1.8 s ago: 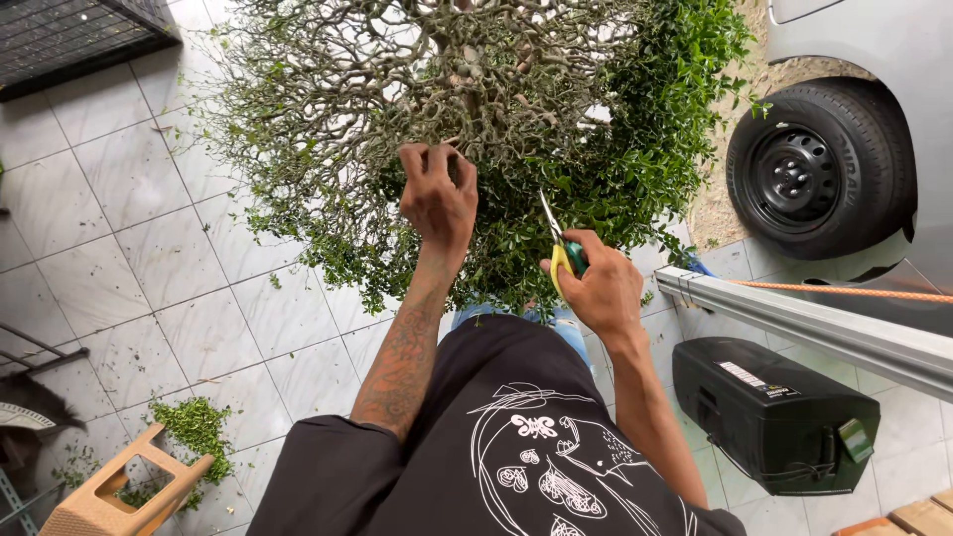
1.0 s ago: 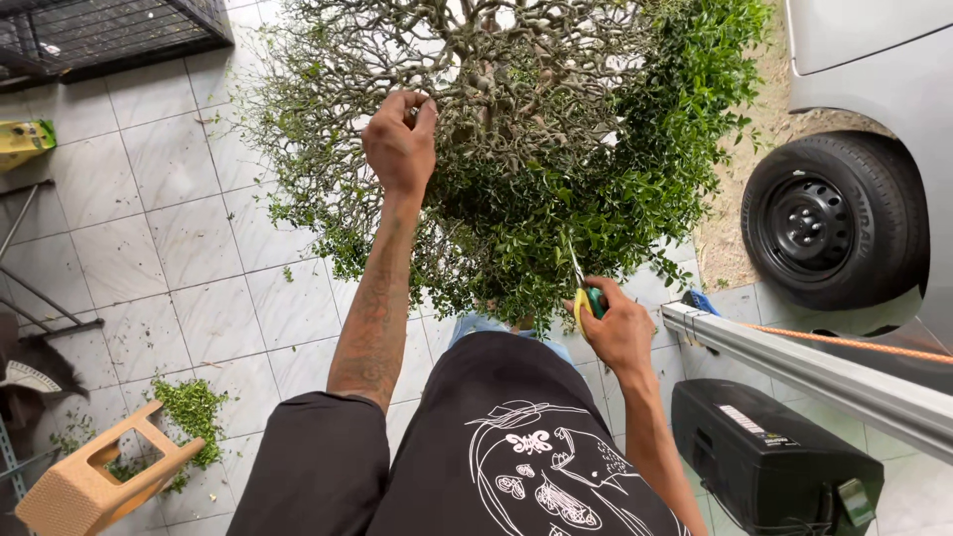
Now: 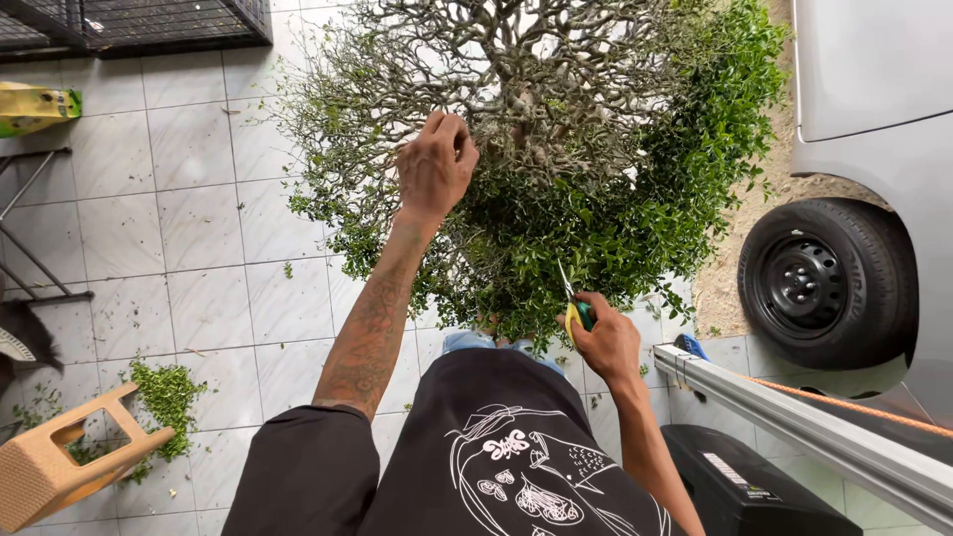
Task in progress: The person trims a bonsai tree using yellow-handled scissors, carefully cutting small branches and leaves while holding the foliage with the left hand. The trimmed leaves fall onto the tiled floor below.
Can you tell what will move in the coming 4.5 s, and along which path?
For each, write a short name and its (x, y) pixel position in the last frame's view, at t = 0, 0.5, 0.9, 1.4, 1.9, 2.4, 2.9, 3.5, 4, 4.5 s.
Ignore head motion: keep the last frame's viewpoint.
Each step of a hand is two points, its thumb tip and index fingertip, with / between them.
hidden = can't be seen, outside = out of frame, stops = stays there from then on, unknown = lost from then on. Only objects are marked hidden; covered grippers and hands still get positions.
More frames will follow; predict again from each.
yellow and green handled scissors: (573, 305) (564, 287) (562, 256) (549, 234) (541, 231) (541, 233) (537, 228) (538, 239) (543, 240) (549, 262)
left hand: (463, 139)/(461, 145) (487, 196)/(485, 183) (507, 183)/(509, 179) (513, 181)/(512, 182) (506, 185)/(507, 185) (506, 183)/(506, 184) (507, 184)/(509, 187) (504, 182)/(507, 186) (508, 186)/(507, 188) (517, 209)/(515, 185)
right hand: (568, 321)/(575, 298) (545, 297)/(577, 276) (542, 272)/(571, 244) (547, 251)/(558, 226) (542, 244)/(555, 221) (539, 243)/(554, 223) (530, 243)/(548, 223) (529, 254)/(545, 231) (540, 237)/(534, 234) (548, 280)/(564, 247)

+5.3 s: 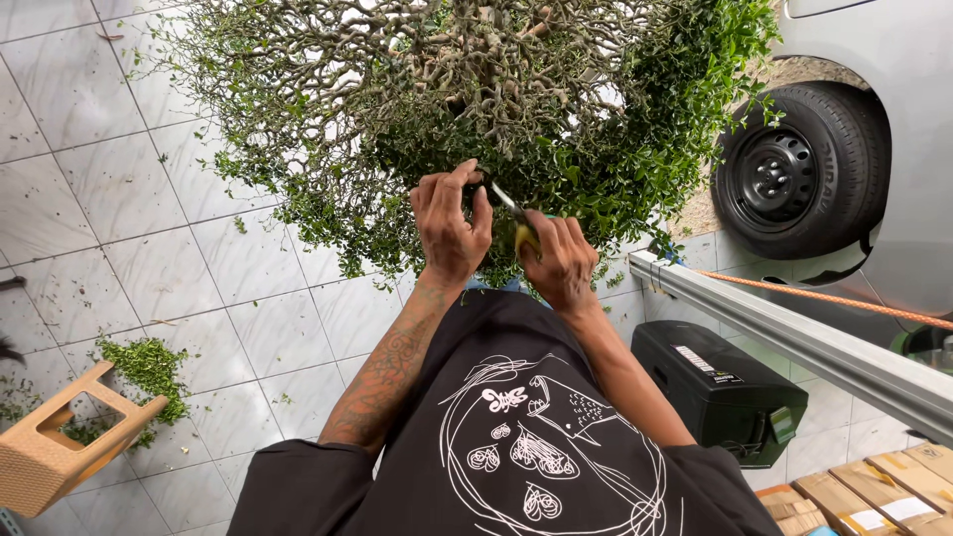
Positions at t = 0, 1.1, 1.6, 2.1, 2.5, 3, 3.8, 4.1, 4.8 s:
yellow and green handled scissors: (520, 222) (571, 215) (583, 218) (598, 225) (594, 230) (600, 267) (570, 223) (570, 221) (563, 242)
left hand: (480, 187)/(476, 162) (546, 151)/(557, 134) (564, 204)/(553, 209) (562, 174)/(564, 168) (541, 179)/(543, 181) (489, 172)/(498, 161) (545, 175)/(539, 165) (544, 176)/(536, 169) (530, 172)/(528, 175)
right hand: (521, 235)/(528, 212) (566, 238)/(586, 205) (568, 230)/(592, 213) (571, 235)/(608, 214) (575, 238)/(604, 219) (577, 278)/(586, 247) (563, 242)/(587, 212) (564, 239)/(581, 211) (544, 246)/(564, 225)

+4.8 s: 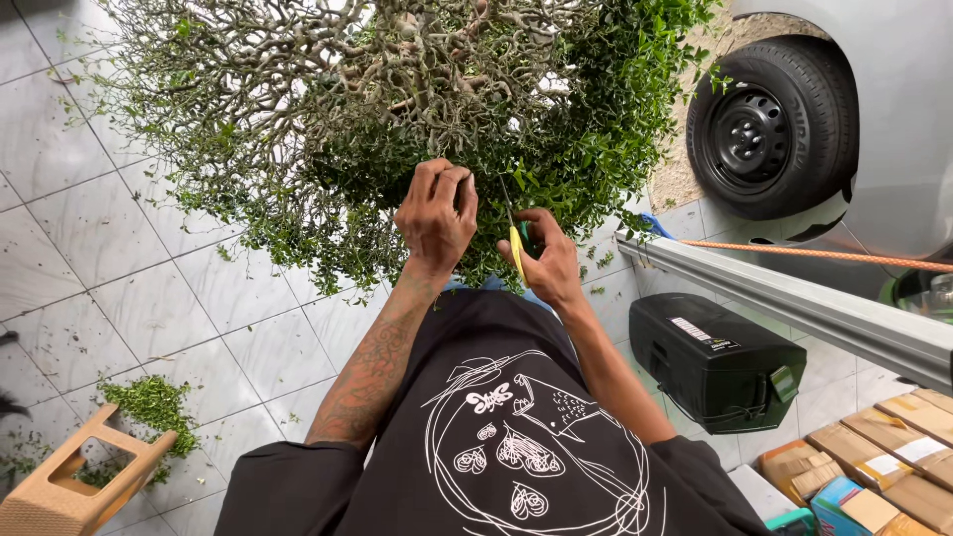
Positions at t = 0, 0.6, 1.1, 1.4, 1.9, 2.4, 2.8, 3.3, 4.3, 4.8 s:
yellow and green handled scissors: (517, 237) (522, 221) (520, 212) (522, 206) (552, 216) (558, 217) (563, 218) (567, 221) (552, 223) (538, 203)
left hand: (466, 172)/(465, 176) (466, 172)/(465, 176) (468, 173)/(465, 177) (468, 173)/(465, 176) (505, 157)/(504, 142) (506, 165)/(506, 161) (500, 162)/(504, 171) (525, 166)/(524, 173) (526, 266)/(513, 257) (483, 176)/(482, 172)
right hand: (498, 243)/(517, 219) (501, 231)/(524, 211) (519, 234)/(536, 201) (513, 212)/(537, 191) (526, 220)/(564, 199) (536, 220)/(569, 202) (539, 222)/(570, 202) (544, 224)/(572, 203) (541, 230)/(540, 208) (542, 222)/(541, 188)

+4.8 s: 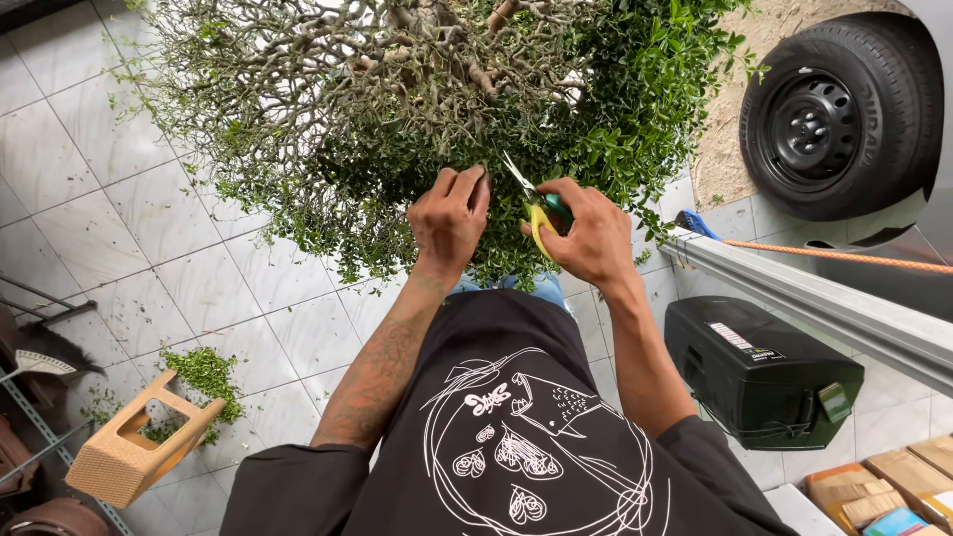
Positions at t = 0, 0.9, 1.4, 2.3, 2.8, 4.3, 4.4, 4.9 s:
yellow and green handled scissors: (536, 204) (521, 199) (535, 225) (545, 217) (524, 226) (524, 208) stops
right hand: (539, 223)/(539, 189) (521, 216)/(521, 188) (526, 229)/(518, 216) (531, 225)/(531, 201) (518, 226)/(509, 220) (509, 219)/(518, 207) stops

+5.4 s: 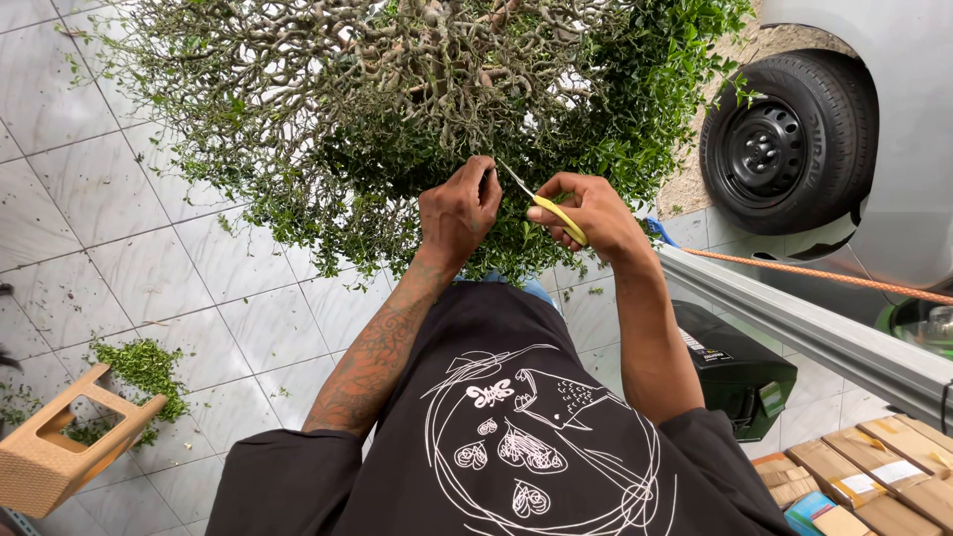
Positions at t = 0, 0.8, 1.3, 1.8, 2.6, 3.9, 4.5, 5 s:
yellow and green handled scissors: (543, 204) (554, 221) (554, 229) (544, 227) (542, 226) (544, 228) (541, 230) (535, 231)
right hand: (530, 215)/(533, 203) (542, 227)/(541, 217) (543, 241)/(543, 225) (538, 222)/(531, 224) (538, 216)/(530, 220) (556, 209)/(524, 215) (550, 219)/(521, 218) (528, 238)/(522, 225)

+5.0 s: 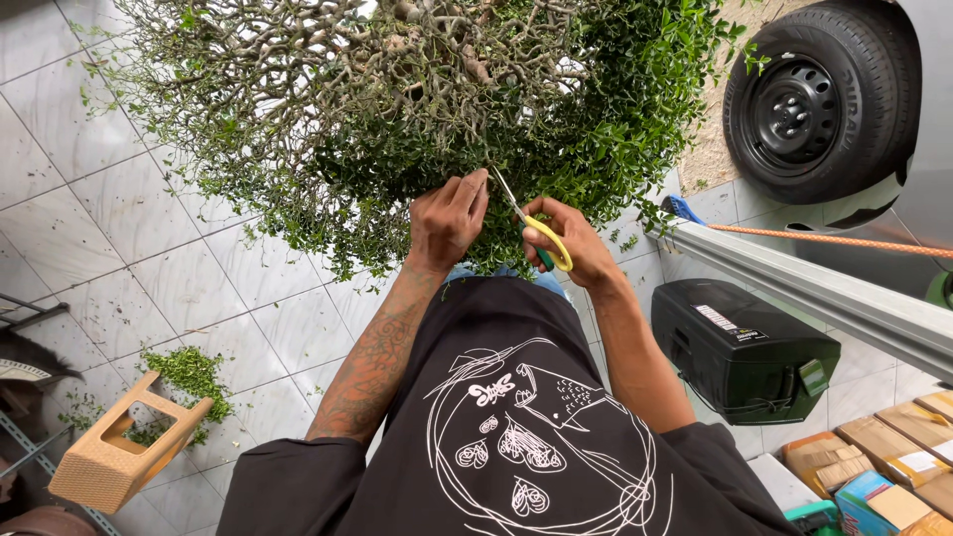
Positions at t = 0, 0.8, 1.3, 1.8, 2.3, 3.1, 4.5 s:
yellow and green handled scissors: (530, 225) (528, 225) (549, 227) (527, 217) (525, 213) (517, 212) (508, 193)
left hand: (481, 181)/(486, 175) (479, 184)/(483, 191) (487, 176)/(490, 151) (469, 171)/(481, 154) (465, 174)/(476, 161) (465, 159)/(468, 152) (463, 166)/(454, 156)
right hand: (522, 233)/(518, 220) (515, 243)/(516, 217) (538, 247)/(537, 213) (525, 235)/(539, 207) (527, 229)/(532, 206) (519, 237)/(528, 200) (514, 211)/(514, 184)

